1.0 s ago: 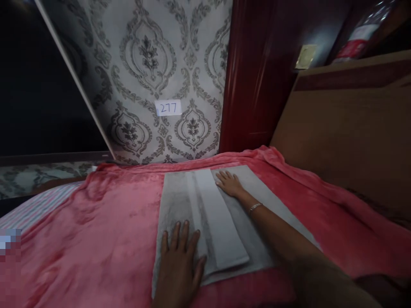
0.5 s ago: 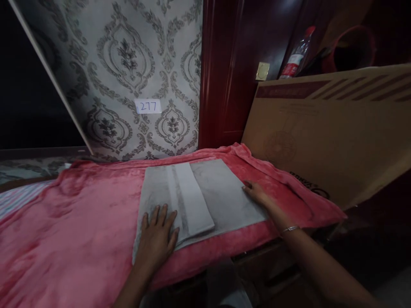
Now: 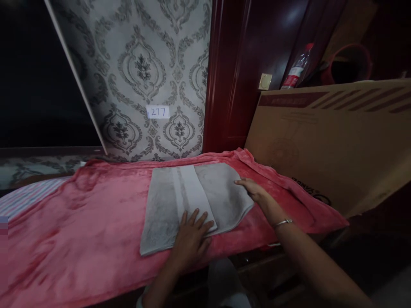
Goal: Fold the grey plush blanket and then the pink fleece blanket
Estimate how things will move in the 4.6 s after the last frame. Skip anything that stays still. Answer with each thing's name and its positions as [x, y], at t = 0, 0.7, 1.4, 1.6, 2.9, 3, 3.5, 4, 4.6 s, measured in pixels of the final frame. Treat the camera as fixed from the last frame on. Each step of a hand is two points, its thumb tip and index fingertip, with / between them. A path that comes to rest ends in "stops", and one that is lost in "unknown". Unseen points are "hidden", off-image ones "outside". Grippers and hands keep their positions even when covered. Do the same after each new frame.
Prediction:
grey plush blanket: [194, 202] [185, 200] [182, 201] stops
left hand: [208, 241]/[215, 226] [175, 186]/[168, 180] unknown
right hand: [232, 183]/[229, 181] [186, 231]/[181, 209] [181, 239]/[167, 233] [180, 241]/[167, 236] [166, 237]/[160, 215] [166, 236]/[160, 214] [179, 224]/[178, 203] [186, 227]/[185, 204] [189, 228]/[187, 206]

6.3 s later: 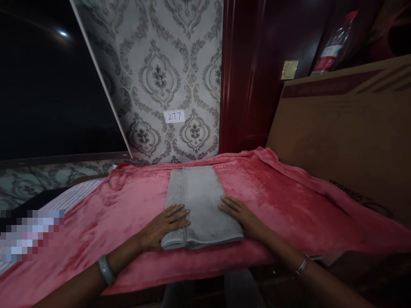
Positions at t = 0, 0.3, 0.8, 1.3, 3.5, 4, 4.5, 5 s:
grey plush blanket: [199, 205] [199, 202] [203, 239] [207, 258] hidden hidden hidden hidden
left hand: [177, 248]/[191, 224] [181, 231]/[190, 217] [181, 281]/[195, 256] outside/[194, 294] unknown

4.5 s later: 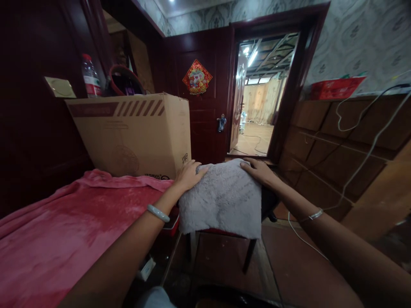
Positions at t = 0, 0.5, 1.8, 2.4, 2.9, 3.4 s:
left hand: [207, 168]/[203, 165] [208, 192]/[200, 166] [199, 213]/[202, 187] outside unknown
right hand: [239, 164]/[240, 160] [233, 193]/[227, 165] [226, 190]/[221, 167] unknown

